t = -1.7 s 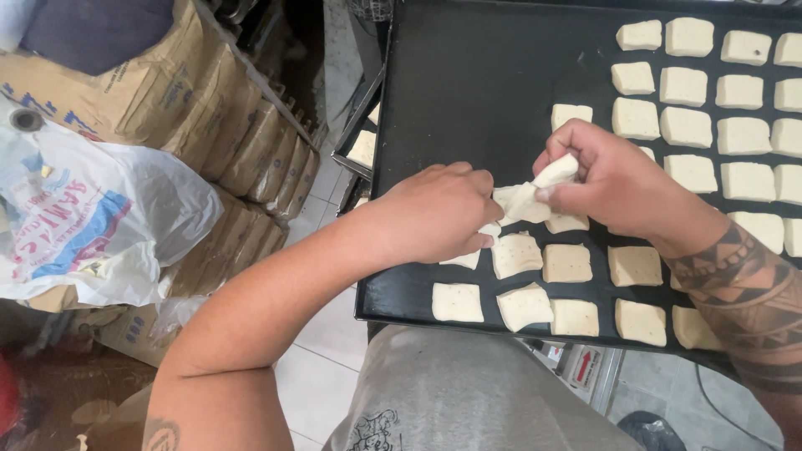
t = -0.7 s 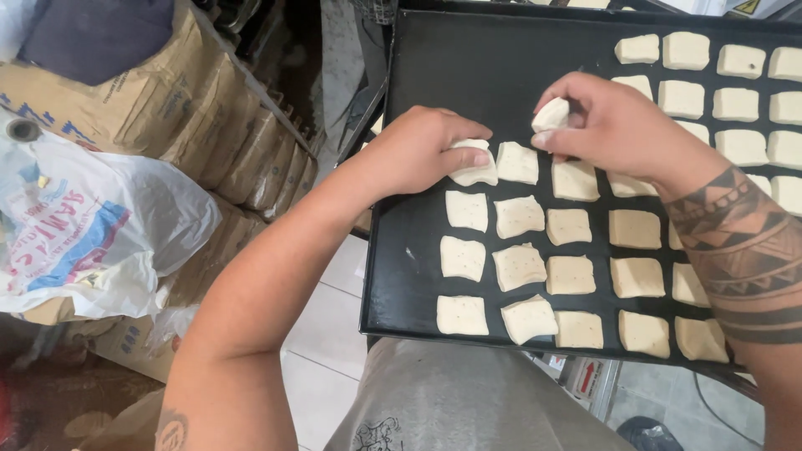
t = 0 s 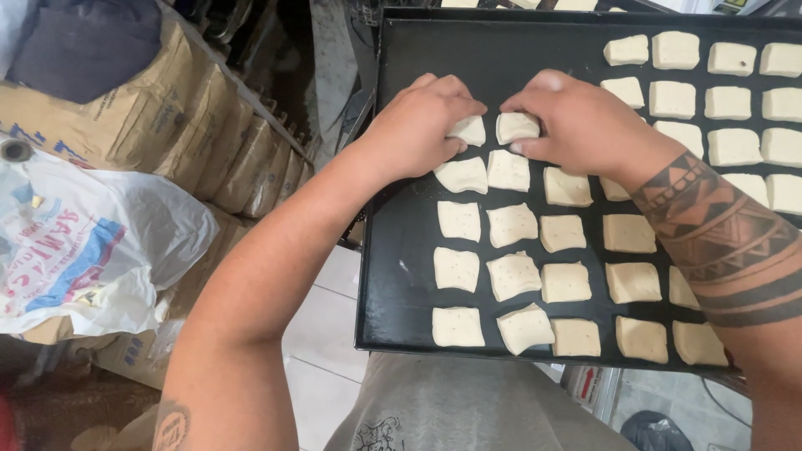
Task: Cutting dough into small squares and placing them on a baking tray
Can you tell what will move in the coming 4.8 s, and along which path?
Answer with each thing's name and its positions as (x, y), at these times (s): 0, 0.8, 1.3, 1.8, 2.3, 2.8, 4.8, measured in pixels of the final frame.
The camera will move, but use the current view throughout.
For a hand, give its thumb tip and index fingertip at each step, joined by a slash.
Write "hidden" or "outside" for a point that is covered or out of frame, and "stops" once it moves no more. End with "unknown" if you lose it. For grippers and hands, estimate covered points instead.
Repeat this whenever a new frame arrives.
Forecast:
left hand: (461, 146)/(485, 110) (443, 183)/(467, 159) (454, 228)/(467, 197) (363, 288)/(367, 267) outside outside outside
right hand: (518, 149)/(505, 110) (532, 188)/(519, 157) (529, 247)/(519, 221) (547, 263)/(536, 244) (544, 303)/(541, 286) outside outside

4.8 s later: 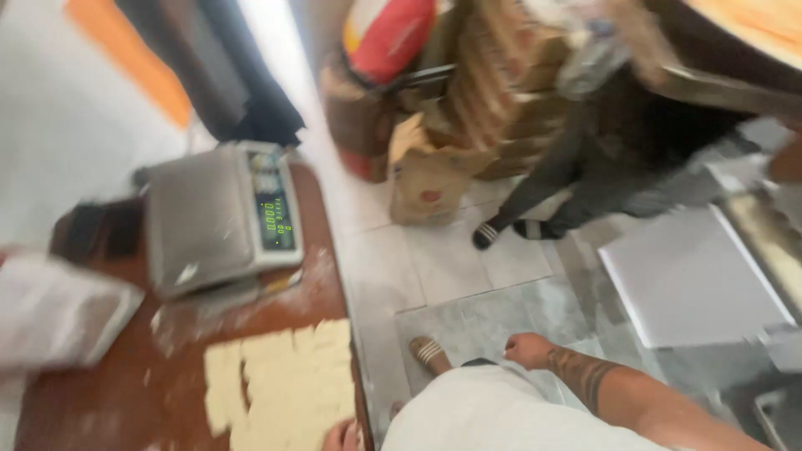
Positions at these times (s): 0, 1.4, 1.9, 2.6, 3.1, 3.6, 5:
small stack of dough squares: hidden (234, 419) (211, 388) (217, 380) (210, 426) outside (204, 438)
stack of dough squares: hidden (231, 402) (207, 359) (210, 349) (219, 381) (223, 404) (220, 347)
left hand: (353, 430)/(354, 424) (230, 418)/(224, 425) (214, 386)/(207, 387) (213, 375)/(212, 377) (208, 420)/(202, 425) outside (206, 429)/(199, 438)
right hand: (503, 355)/(508, 355) (232, 399)/(216, 400) (210, 360)/(201, 365) (219, 351)/(201, 357) (224, 379)/(208, 391) (220, 404)/(223, 411) (221, 345)/(212, 350)

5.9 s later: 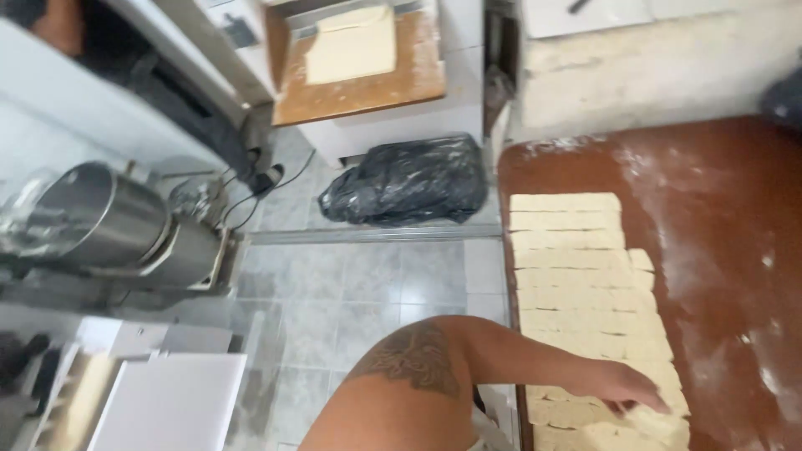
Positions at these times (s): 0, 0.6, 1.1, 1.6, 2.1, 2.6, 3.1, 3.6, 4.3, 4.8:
small stack of dough squares: (652, 423) (305, 395) outside outside outside outside outside stops
stack of dough squares: hidden hidden (268, 325) outside outside outside outside outside stops
left hand: (671, 408)/(649, 411) (291, 391)/(297, 393) outside/(71, 449) outside outside outside outside outside outside outside

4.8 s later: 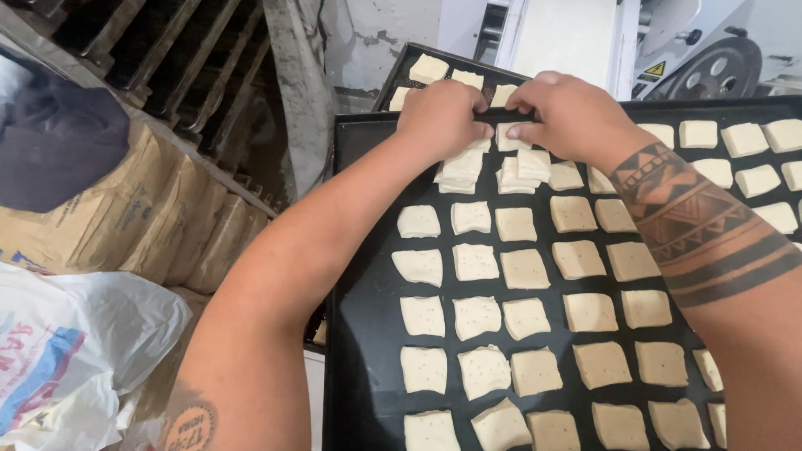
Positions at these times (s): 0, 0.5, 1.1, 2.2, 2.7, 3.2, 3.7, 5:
left hand: (490, 130)/(482, 121) (451, 169)/(456, 156) (398, 279)/(393, 258) (359, 296)/(349, 294) (457, 188)/(455, 160) (461, 193)/(458, 155) (480, 169)/(510, 157) (264, 317)/(274, 304)
right hand: (512, 132)/(512, 107) (535, 179)/(544, 158) (574, 188)/(584, 156) (443, 223)/(454, 217) (473, 185)/(472, 169) (546, 169)/(528, 153) (547, 197)/(545, 178) (380, 284)/(365, 261)

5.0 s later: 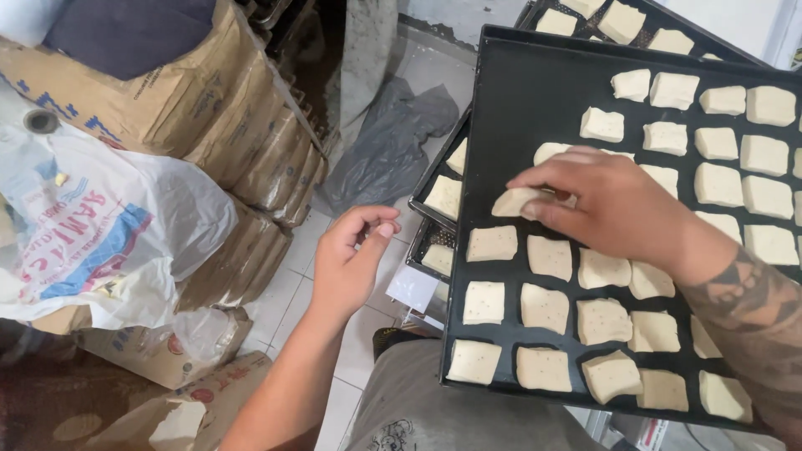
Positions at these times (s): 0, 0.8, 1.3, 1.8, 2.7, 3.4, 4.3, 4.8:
left hand: (388, 227)/(395, 217) (360, 389)/(361, 378) outside outside outside outside outside outside
right hand: (529, 215)/(513, 188) outside/(571, 400) unknown

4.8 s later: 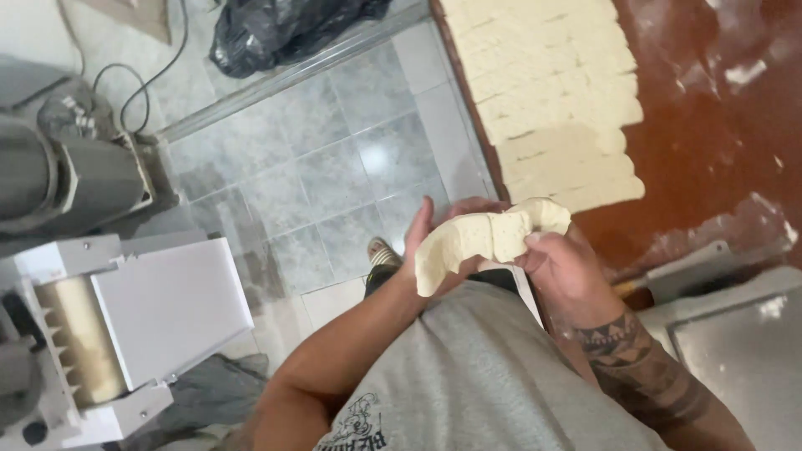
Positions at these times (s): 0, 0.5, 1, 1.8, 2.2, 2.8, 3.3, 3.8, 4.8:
strip of scored dough: (486, 237) (225, 298) (99, 375) outside outside outside outside outside outside
dough square: hidden hidden (101, 276) outside outside outside stops
left hand: (428, 195)/(487, 202) (175, 302)/(233, 262) (53, 381)/(83, 340) outside outside outside outside outside outside
right hand: (524, 236)/(520, 210) (244, 267)/(240, 251) (90, 284)/(89, 282) outside outside outside outside outside outside

